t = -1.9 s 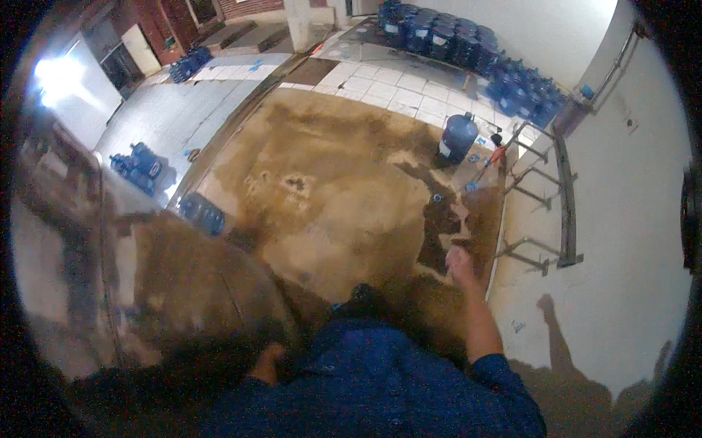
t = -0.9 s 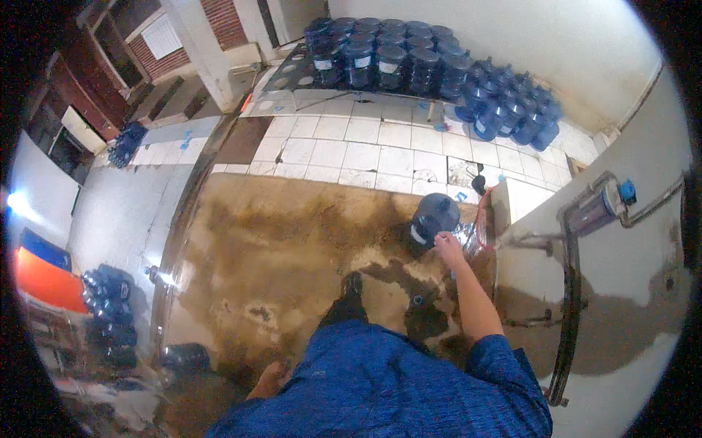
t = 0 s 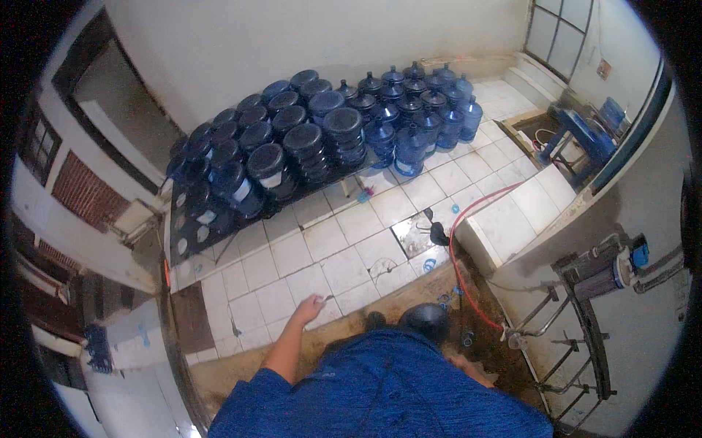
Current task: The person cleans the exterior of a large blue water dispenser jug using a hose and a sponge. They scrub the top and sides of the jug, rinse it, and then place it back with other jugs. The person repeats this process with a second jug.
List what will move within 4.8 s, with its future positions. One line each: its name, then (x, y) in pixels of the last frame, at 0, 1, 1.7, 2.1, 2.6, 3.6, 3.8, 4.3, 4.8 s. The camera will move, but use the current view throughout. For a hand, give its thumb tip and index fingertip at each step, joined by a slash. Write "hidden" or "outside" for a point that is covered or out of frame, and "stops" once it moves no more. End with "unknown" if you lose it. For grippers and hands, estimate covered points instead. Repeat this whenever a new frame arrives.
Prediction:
left hand: (325, 303)/(320, 298) (396, 139)/(393, 138) (387, 139)/(383, 142) (475, 106)/(471, 108) (489, 100)/(485, 102) (548, 92)/(547, 94) (554, 103)/(552, 105) (544, 103)/(542, 101) (608, 125)/(608, 129)
right hand: (443, 361)/(445, 359) (443, 286)/(442, 291) (507, 158)/(506, 161) (497, 197)/(498, 203) (540, 160)/(538, 163) (575, 138)/(574, 139) (588, 136)/(587, 139) (594, 127)/(592, 129) (607, 156)/(605, 159)

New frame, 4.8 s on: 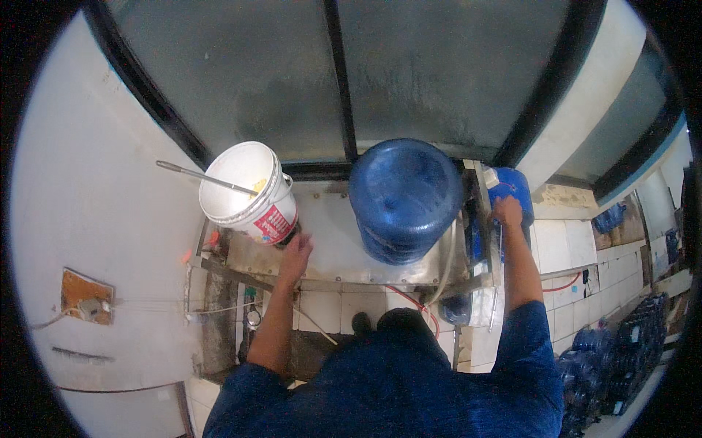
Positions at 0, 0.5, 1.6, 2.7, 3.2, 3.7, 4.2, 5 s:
large blue water jug: (404, 200) (403, 201) (390, 190) (411, 197) (412, 196) (412, 199) stops
beige rubber hose: (448, 268) (448, 268) (448, 268) (505, 246) (527, 287) (514, 299) (512, 296) (514, 302)
left hand: (311, 244)/(308, 239) (406, 143)/(381, 137) (422, 206)/(413, 176) (456, 218)/(443, 186) (398, 202)/(386, 175) (377, 186)/(371, 168) (428, 177)/(418, 179) (375, 228)/(412, 201)
right hand: (499, 200)/(508, 200) (485, 227)/(485, 234) (495, 208)/(499, 208) (504, 217)/(492, 218) (526, 296)/(527, 277) (506, 314)/(508, 292) (504, 302)/(505, 281) (513, 309)/(508, 293)

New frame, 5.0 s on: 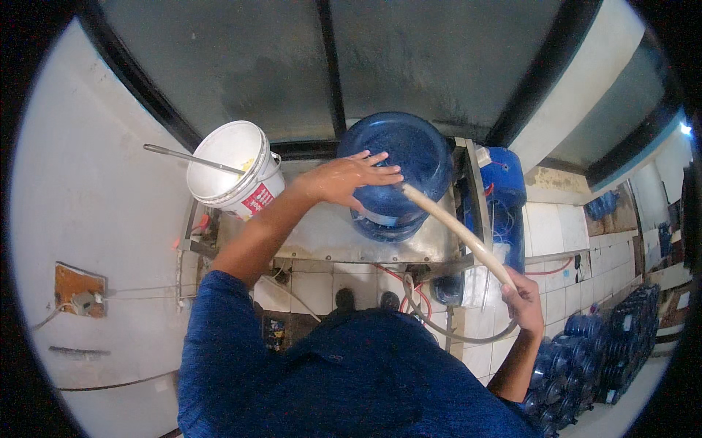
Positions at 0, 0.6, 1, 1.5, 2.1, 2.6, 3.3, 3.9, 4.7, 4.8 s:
beige rubber hose: (506, 279) (496, 267) (438, 253) (407, 244) (408, 231) (407, 236) (452, 233) (502, 251) (448, 231) (439, 229)
left hand: (361, 205)/(398, 177) (421, 198)/(426, 170) (431, 180)/(433, 148) (436, 184)/(434, 146) (437, 178)/(435, 138) (428, 169)/(423, 135) (416, 160)/(386, 120) (423, 224)/(438, 168) (361, 179)/(344, 147) (353, 161)/(347, 138)
right hand: (504, 285)/(499, 269) (487, 267)/(486, 248) (414, 174)/(413, 143) (388, 133)/(406, 113) (374, 150)/(377, 141) (372, 159)/(367, 146) (435, 177)/(434, 150) (455, 211)/(448, 188) (391, 185)/(378, 166) (390, 185)/(376, 167)

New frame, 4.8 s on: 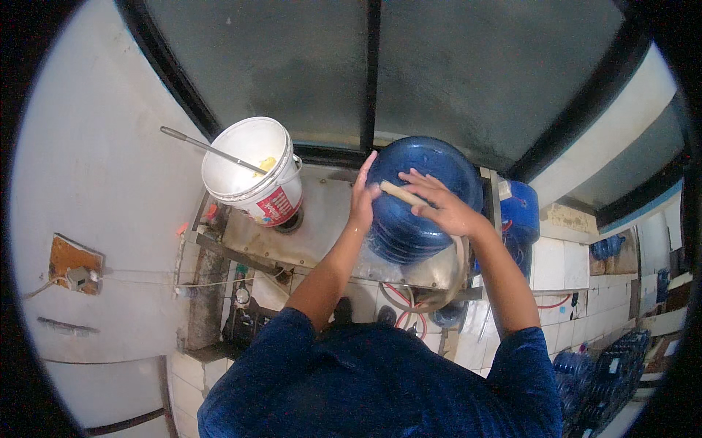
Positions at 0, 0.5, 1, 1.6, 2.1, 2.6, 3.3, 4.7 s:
beige rubber hose: (462, 268) (441, 274) (444, 274) (432, 274) (425, 269) (463, 291) (480, 304) (473, 314)
left hand: (380, 182)/(375, 155) (379, 154)/(390, 146) (381, 155)/(391, 153) (393, 158)/(408, 144) (426, 174)/(423, 138) (447, 192)/(466, 162) (455, 228)/(459, 174) (407, 240)/(410, 225)
right hand: (415, 212)/(403, 191) (402, 213)/(396, 185) (400, 196)/(395, 176) (399, 190)/(396, 168) (435, 182)/(439, 165) (449, 201)/(447, 181) (460, 221)/(454, 200) (439, 245)/(432, 223)

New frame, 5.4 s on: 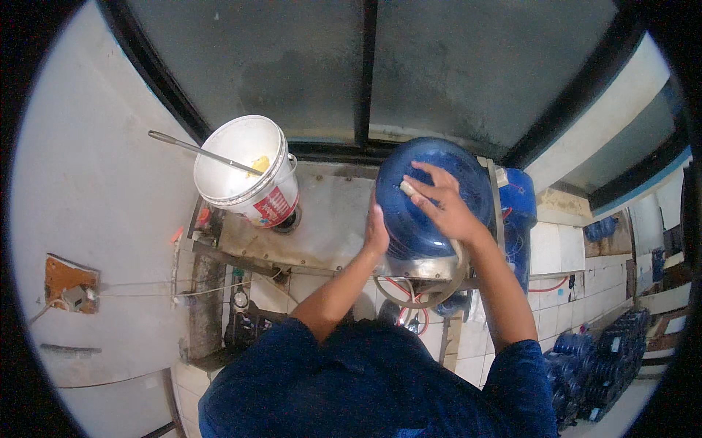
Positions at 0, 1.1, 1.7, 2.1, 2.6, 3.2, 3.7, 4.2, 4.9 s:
large blue water jug: (432, 200) (421, 189) (430, 199) (425, 192) (428, 197) (428, 199) (431, 202) (429, 198) (424, 191)
beige rubber hose: (460, 276) (448, 260) (445, 259) (442, 258) (440, 256) (437, 252) (439, 253) (451, 256) (453, 251)
left hand: (374, 197)/(384, 185) (396, 146)/(403, 135) (375, 180)/(390, 180) (379, 177)/(393, 175) (373, 197)/(384, 196) (372, 209)/(388, 210) (372, 219)/(382, 217) (374, 194)/(385, 193) (384, 174)/(400, 175)
right hand: (417, 196)/(409, 176) (403, 194)/(395, 172) unknown

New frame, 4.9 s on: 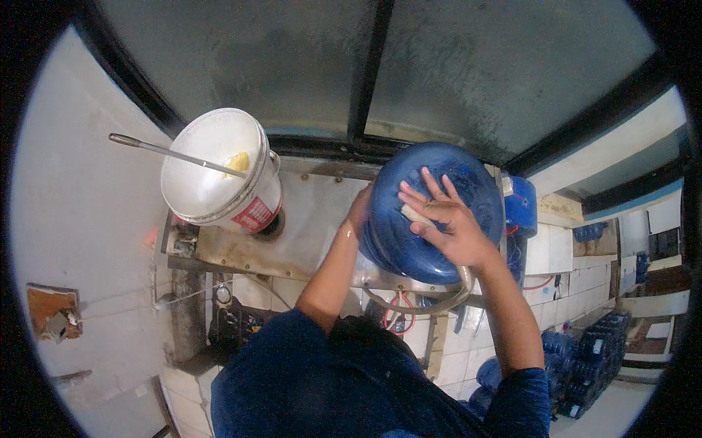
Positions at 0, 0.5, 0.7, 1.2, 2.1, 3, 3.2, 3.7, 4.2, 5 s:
left hand: (382, 183)/(400, 183) (365, 187)/(383, 181) (374, 188)/(380, 171) (374, 181)/(390, 161) (393, 152)/(413, 162) (364, 206)/(375, 202) (367, 196)/(380, 196) (382, 187)/(398, 190) (366, 199)/(381, 198) (380, 146)/(408, 147)
right hand: (414, 229)/(401, 200) (411, 224)/(399, 195) (412, 220)/(401, 193) (412, 210)/(416, 167) (415, 213)/(409, 177) (414, 219)/(404, 183) (411, 219)/(401, 184) (402, 224)/(390, 190) (408, 226)/(393, 197) (410, 210)/(399, 179)

